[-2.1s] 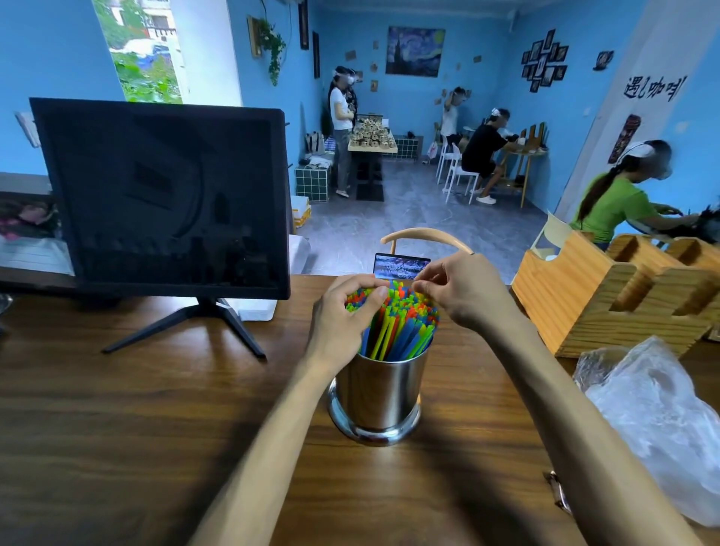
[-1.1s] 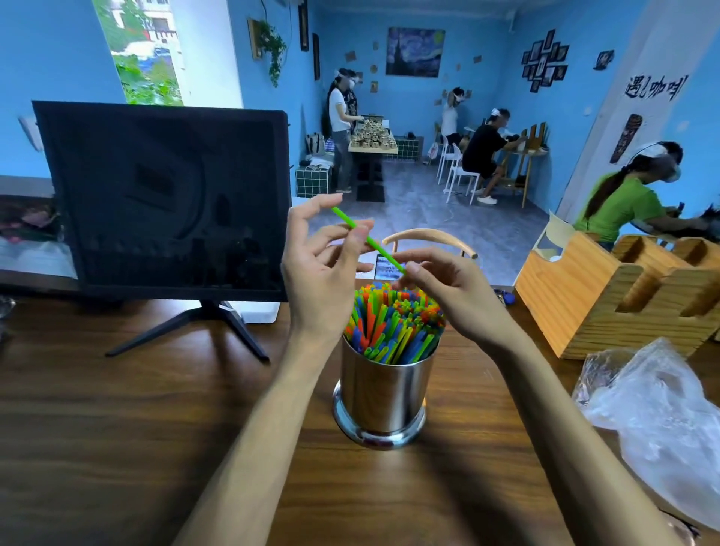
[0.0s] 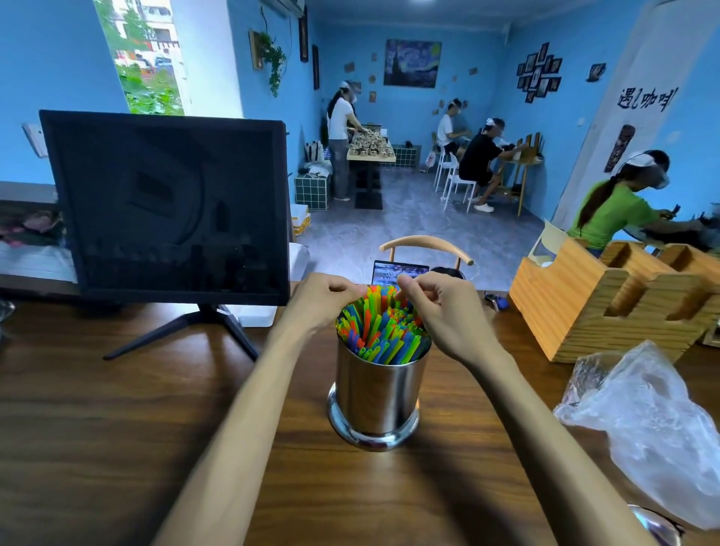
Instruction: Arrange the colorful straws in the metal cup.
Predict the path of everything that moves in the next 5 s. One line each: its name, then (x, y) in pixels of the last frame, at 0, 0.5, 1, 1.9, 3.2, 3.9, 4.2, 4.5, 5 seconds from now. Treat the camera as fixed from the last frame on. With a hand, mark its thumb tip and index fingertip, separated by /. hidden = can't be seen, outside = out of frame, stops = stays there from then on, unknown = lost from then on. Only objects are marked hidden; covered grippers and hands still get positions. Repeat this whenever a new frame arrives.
yellow and blue straw pair: hidden (365, 274) (346, 242) (428, 245) hidden hidden hidden hidden hidden
blue and orange straw pair: hidden hidden hidden hidden (347, 231) (404, 274) hidden hidden hidden
left hand: (367, 285)/(366, 292) (354, 240)/(357, 248) (302, 185)/(313, 175) (369, 297)/(365, 278) (297, 197)/(308, 195) (368, 294)/(370, 293) (358, 283)/(360, 283) (381, 301)/(378, 291) (318, 225)/(310, 213)
right hand: (402, 276)/(409, 306) (399, 281)/(395, 276) (375, 272)/(367, 272) (461, 205)/(453, 203) (390, 264)/(384, 263) (406, 243)/(426, 207) (380, 291)/(387, 285) (381, 284)/(385, 278) (386, 289)/(376, 273)

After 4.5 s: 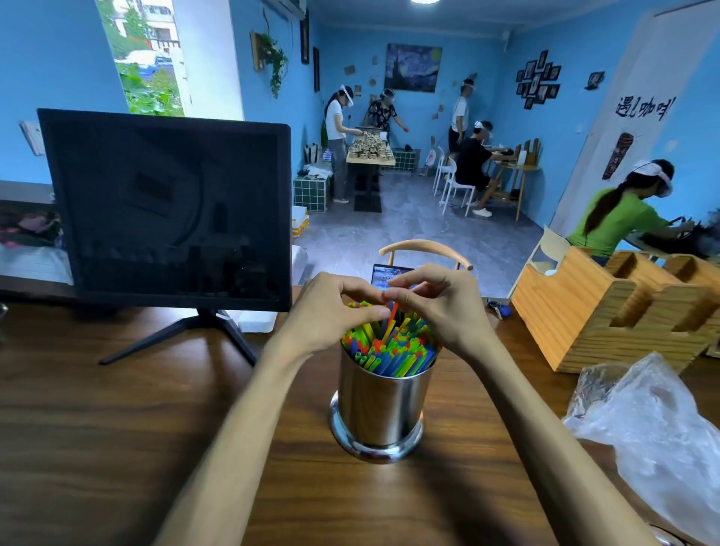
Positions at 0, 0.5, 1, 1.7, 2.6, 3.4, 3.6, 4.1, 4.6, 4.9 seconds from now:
blue straw: hidden (350, 258) (435, 272) hidden hidden hidden hidden hidden hidden hidden
yellow straw: hidden hidden hidden hidden (367, 265) (394, 295) hidden hidden hidden hidden
left hand: (387, 311)/(384, 300) (325, 233)/(317, 220) (388, 320)/(383, 318) (377, 295)/(377, 302) (371, 261)/(372, 250) (379, 300)/(379, 303) (363, 298)/(364, 292) (359, 307)/(359, 299) (372, 292)/(368, 299) (373, 281)/(370, 287)
right hand: (388, 293)/(392, 287) (392, 298)/(382, 281) (457, 230)/(479, 213) (405, 316)/(411, 320) (386, 273)/(372, 274) (391, 289)/(383, 257) (389, 296)/(390, 308) (397, 302)/(395, 297) (399, 300)/(395, 306) (398, 303)/(394, 307)

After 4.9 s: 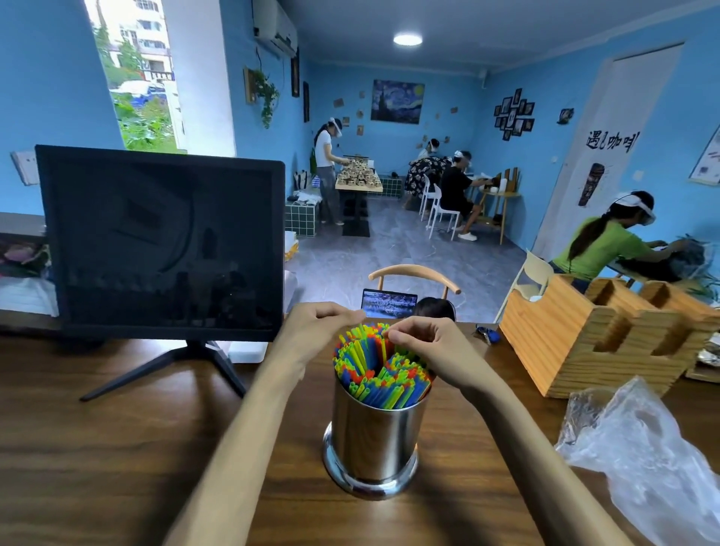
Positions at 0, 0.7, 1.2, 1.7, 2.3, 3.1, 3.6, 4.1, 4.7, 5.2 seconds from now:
yellow straw: hidden hidden hidden hidden hidden (359, 292) (436, 314) hidden hidden hidden
yellow straw: hidden hidden hidden hidden hidden hidden hidden (375, 323) (362, 281) (419, 294)
left hand: (365, 312)/(362, 318) (318, 292)/(327, 294) (347, 336)/(348, 338) (349, 325)/(345, 329) (360, 323)/(362, 323) (305, 251)/(309, 248) (373, 313)/(369, 324) (374, 293)/(372, 298) (338, 229)/(342, 221) (352, 323)/(351, 314)
right hand: (391, 334)/(386, 337) (470, 278)/(455, 277) (386, 335)/(384, 345) (414, 319)/(397, 325) (410, 327)/(395, 334) (404, 320)/(387, 319) (453, 272)/(445, 291) (392, 320)/(385, 313) (385, 313)/(379, 318) (465, 264)/(459, 268)

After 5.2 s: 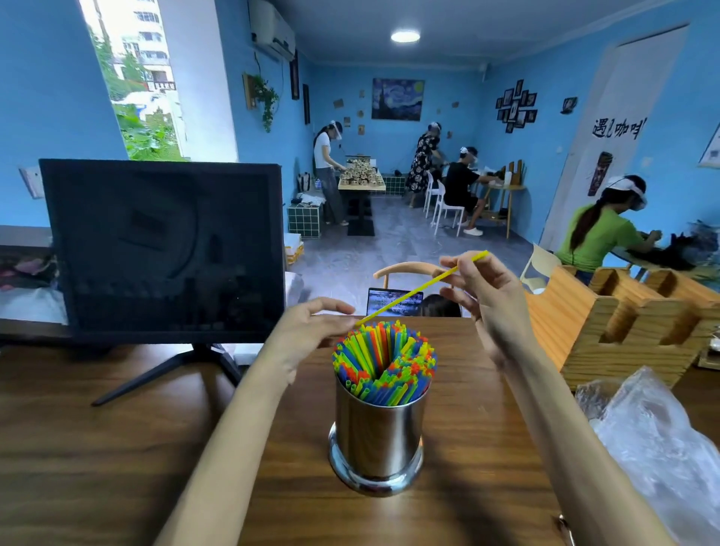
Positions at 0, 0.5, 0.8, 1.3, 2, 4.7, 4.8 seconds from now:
yellow straw: (416, 290) (386, 357) hidden hidden hidden hidden hidden
green straw: hidden hidden (366, 303) (412, 288) hidden hidden hidden
left hand: (351, 322)/(349, 313) (359, 317)/(359, 321) (355, 266)/(358, 270) (348, 319)/(348, 325) (363, 326)/(360, 308) (395, 368)/(404, 369) (415, 376)/(405, 368)
right hand: (461, 259)/(455, 263) (386, 323)/(386, 330) (371, 317)/(363, 298) (451, 260)/(451, 263) (393, 331)/(383, 312) (410, 338)/(407, 334) (411, 339)/(410, 334)

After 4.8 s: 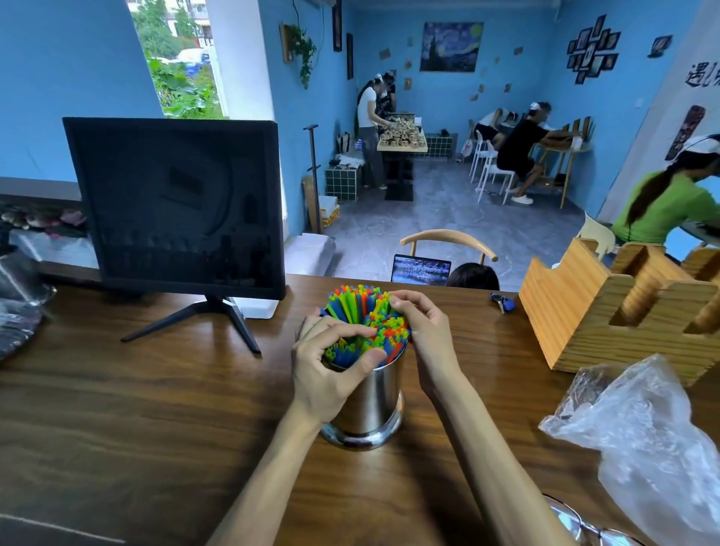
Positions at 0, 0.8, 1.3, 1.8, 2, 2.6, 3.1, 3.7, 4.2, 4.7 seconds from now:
bunch of colorful straws: (367, 323) (354, 333) (354, 327) (353, 324) (358, 325) (357, 334) stops
yellow straw: hidden hidden hidden hidden hidden (327, 321) (424, 315) (365, 326) hidden hidden
left hand: (377, 339)/(373, 331) (381, 367)/(379, 337) (359, 362)/(367, 343) (365, 360)/(364, 347) (369, 365)/(372, 356) (247, 296)/(233, 284) (362, 359)/(373, 352) (367, 367)/(370, 359) (367, 371)/(371, 360) (364, 342)/(357, 310)
right hand: (391, 305)/(390, 300) (395, 362)/(387, 332) (386, 355)/(385, 337) (387, 355)/(384, 338) (396, 353)/(382, 335) (415, 341)/(406, 334) (464, 277)/(494, 262) (376, 296)/(374, 308) (358, 290)/(357, 291) (345, 342)/(342, 323)

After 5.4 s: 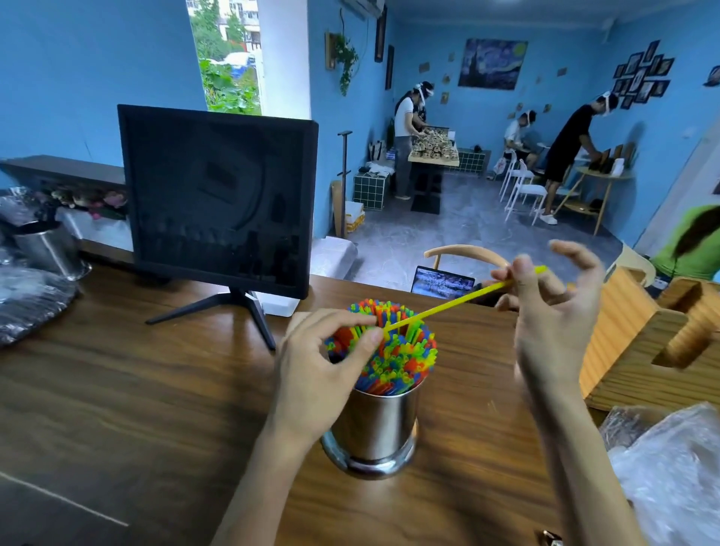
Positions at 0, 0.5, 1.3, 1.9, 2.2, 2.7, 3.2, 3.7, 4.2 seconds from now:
bunch of colorful straws: (388, 347) (372, 346) (370, 351) (370, 346) (380, 347) (384, 343) (384, 343) (380, 339) (388, 343)
left hand: (380, 329)/(377, 324) (358, 298)/(359, 303) (370, 319)/(374, 295) (356, 367)/(359, 356) (361, 357)/(380, 348) (380, 368)/(383, 359) (375, 360)/(390, 345) (390, 369)/(394, 358) (384, 338)/(379, 330)
right hand: (521, 259)/(551, 251) (388, 328)/(391, 338) (379, 338)/(368, 323) (386, 332)/(366, 324) (405, 334)/(384, 311) (415, 333)/(404, 312) (412, 351)/(406, 326) (401, 351)/(416, 320) (385, 332)/(418, 303)

